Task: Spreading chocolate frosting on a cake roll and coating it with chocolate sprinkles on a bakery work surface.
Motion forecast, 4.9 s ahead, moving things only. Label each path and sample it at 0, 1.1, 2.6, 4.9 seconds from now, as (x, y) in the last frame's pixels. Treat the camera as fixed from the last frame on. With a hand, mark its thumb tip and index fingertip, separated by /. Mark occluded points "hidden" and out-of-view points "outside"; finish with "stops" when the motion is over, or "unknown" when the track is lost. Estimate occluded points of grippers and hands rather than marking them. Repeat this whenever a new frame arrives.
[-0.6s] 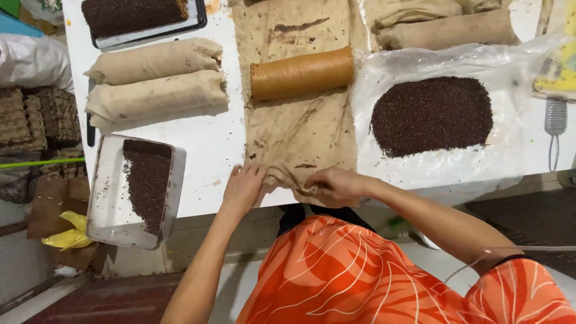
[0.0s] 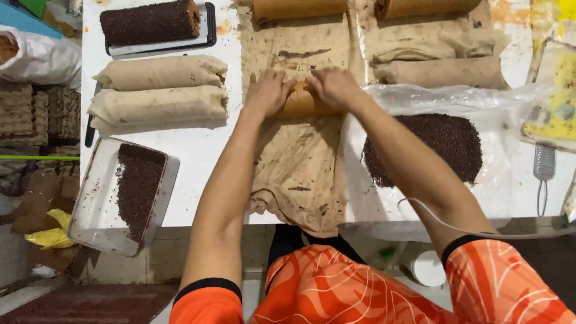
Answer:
golden brown cake roll: (301, 100) (295, 147) (440, 193) (420, 197)
left hand: (294, 82)/(284, 75) (282, 153)/(284, 141) (415, 219)/(429, 173) (366, 170)/(366, 155)
right hand: (307, 81)/(311, 76) (311, 155)/(309, 147) (467, 221)/(464, 174) outside

